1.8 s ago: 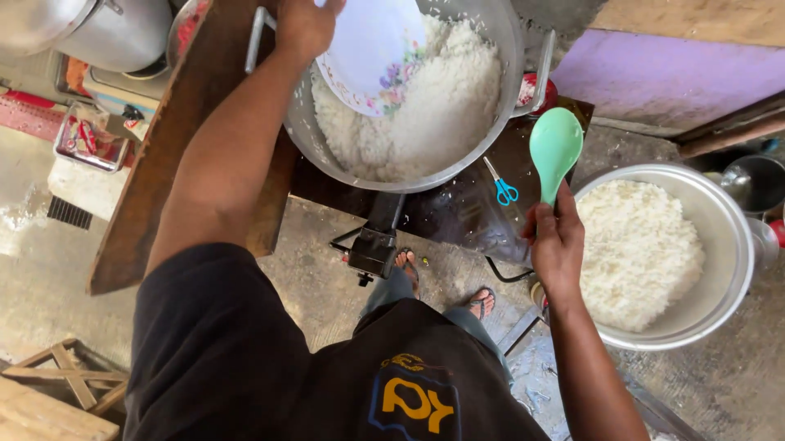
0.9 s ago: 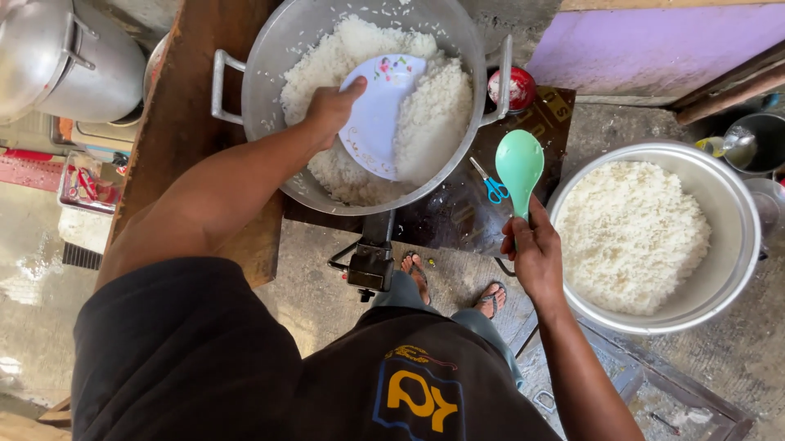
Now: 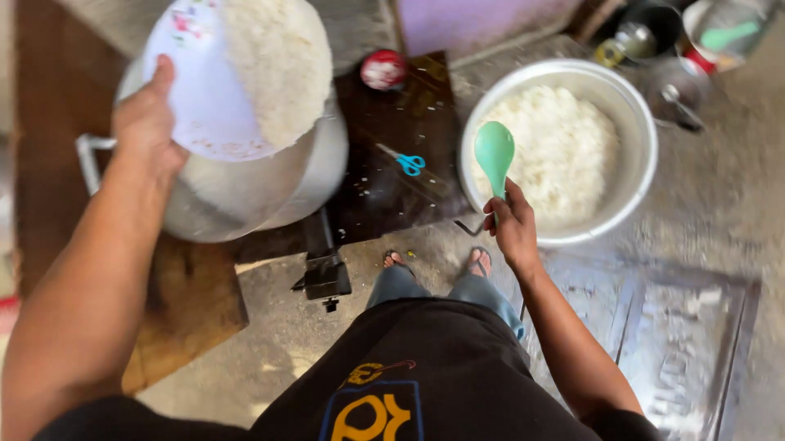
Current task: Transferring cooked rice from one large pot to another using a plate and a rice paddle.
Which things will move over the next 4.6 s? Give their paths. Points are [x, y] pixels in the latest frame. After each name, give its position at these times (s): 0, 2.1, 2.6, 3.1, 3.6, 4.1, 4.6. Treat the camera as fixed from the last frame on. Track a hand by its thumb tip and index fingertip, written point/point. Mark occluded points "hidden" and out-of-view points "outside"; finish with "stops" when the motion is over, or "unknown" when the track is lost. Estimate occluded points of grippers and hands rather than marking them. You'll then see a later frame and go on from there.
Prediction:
white floral plate: [233, 71] hidden hidden [181, 151] [236, 148] [254, 156] [251, 146]
green rice paddle: [495, 159] [385, 170] [399, 169] [401, 176] [389, 192] [373, 196] [388, 183]
right hand: [500, 204]/[499, 179] [384, 203]/[384, 198] [406, 203]/[403, 198] [413, 210]/[411, 208] [396, 225]/[395, 222] [380, 228]/[380, 225] [395, 219]/[392, 212]

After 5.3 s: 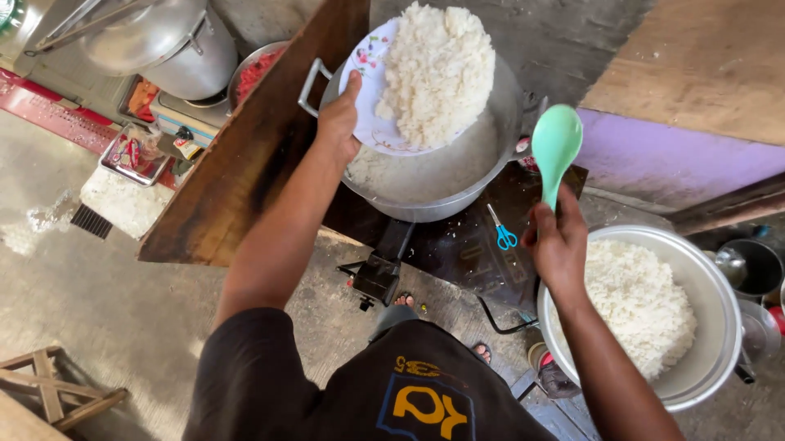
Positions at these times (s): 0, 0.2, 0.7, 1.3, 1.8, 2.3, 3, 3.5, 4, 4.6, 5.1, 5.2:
white floral plate: [405, 88] [408, 100] [407, 106] [614, 192] [682, 268] [656, 343] [647, 309] stops
green rice paddle: [554, 151] [519, 95] [495, 98] [719, 253] [649, 380] [661, 402] [655, 394] [665, 404] [680, 424] [680, 431] [690, 409] [689, 405]
left hand: [359, 72]/[374, 89] [357, 92]/[373, 107] [359, 99]/[374, 111] [595, 171]/[583, 176] [664, 274]/[669, 260] [641, 340]/[648, 330] [477, 225]/[455, 200] [512, 310]/[520, 279] [524, 286]/[555, 249] [536, 226]/[556, 207] [485, 314]/[493, 300] [462, 294]/[470, 277]
right hand: [543, 206]/[542, 181] [505, 159]/[526, 113] [487, 164]/[504, 111] [668, 293]/[720, 268] [621, 394]/[640, 386] [632, 423]/[650, 413] [633, 419]/[657, 408] [639, 426]/[661, 416] outside/[674, 438] outside/[669, 437] [661, 433]/[674, 418] [664, 430]/[672, 411]

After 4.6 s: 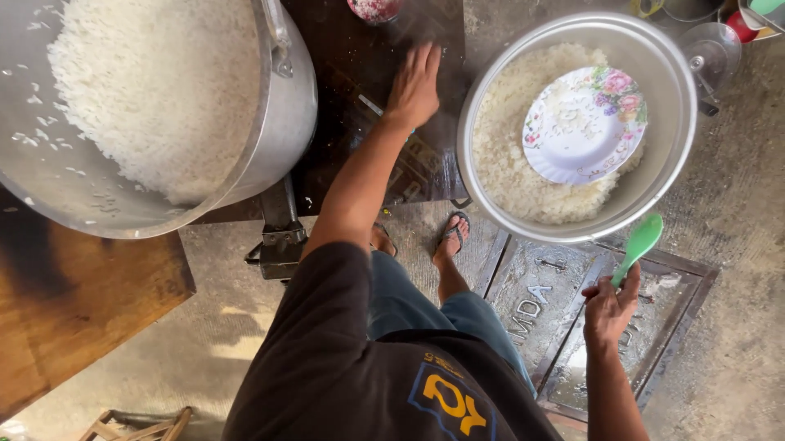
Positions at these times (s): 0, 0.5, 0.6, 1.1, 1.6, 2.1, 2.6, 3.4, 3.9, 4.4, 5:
white floral plate: [584, 126] [584, 126] [584, 126] [584, 126] [584, 126] [584, 126] [555, 107] [527, 109] [591, 132] [613, 169] [521, 68]
green rice paddle: [639, 246] [643, 228] [640, 224] [638, 212] [652, 212] [669, 281] [683, 347] [634, 200] [647, 247] [662, 265] [659, 267]
left hand: [427, 87]/[438, 50] [419, 217]/[421, 198] [386, 211]/[385, 188] [332, 220]/[321, 208] [380, 313]/[376, 317] [538, 205]/[524, 214] [600, 153]/[601, 142] [489, 130]/[487, 117] [563, 152]/[555, 154] [569, 180]/[566, 169] [498, 102]/[490, 103]
right hand: [612, 283]/[630, 256] [618, 267]/[629, 241] [620, 261]/[625, 236] [619, 251]/[627, 220] [623, 255]/[648, 233] [638, 314]/[662, 298] [645, 370]/[667, 356] [614, 242]/[630, 219] [621, 282]/[634, 264] [635, 298]/[648, 284] [631, 300]/[647, 285]

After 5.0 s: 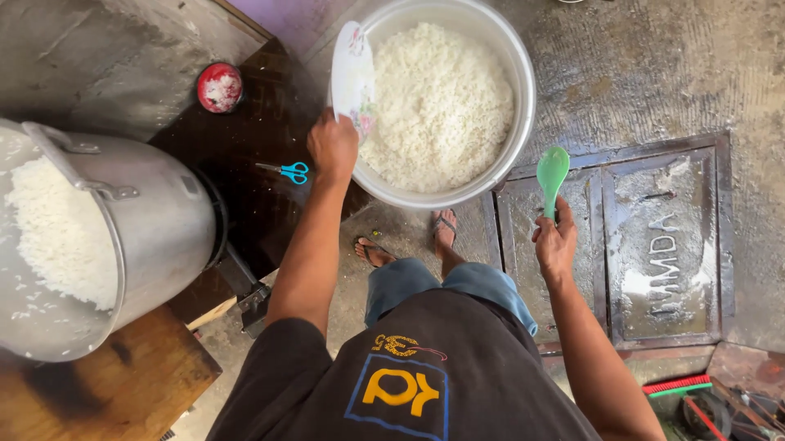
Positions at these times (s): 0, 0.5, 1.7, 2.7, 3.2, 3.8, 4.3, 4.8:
white floral plate: [352, 80] [380, 104] [414, 116] [381, 118] [383, 134] [380, 136] [397, 125] [388, 118]
green rice paddle: [552, 178] [546, 170] [515, 169] [396, 154] [428, 141] [441, 132] [451, 136] [438, 134]
left hand: [342, 117]/[339, 120] [359, 148]/[354, 145] [374, 149]/[371, 139] [367, 154]/[366, 156] [364, 168]/[366, 170] [371, 176]/[367, 175] [371, 155]/[367, 161] [370, 151]/[368, 154]
right hand: [541, 219]/[555, 198] [536, 215]/[548, 192] [509, 212]/[517, 188] [419, 187]/[416, 162] [428, 193]/[430, 159] [444, 171]/[447, 148] [463, 159]/[454, 140] [463, 172]/[457, 150]

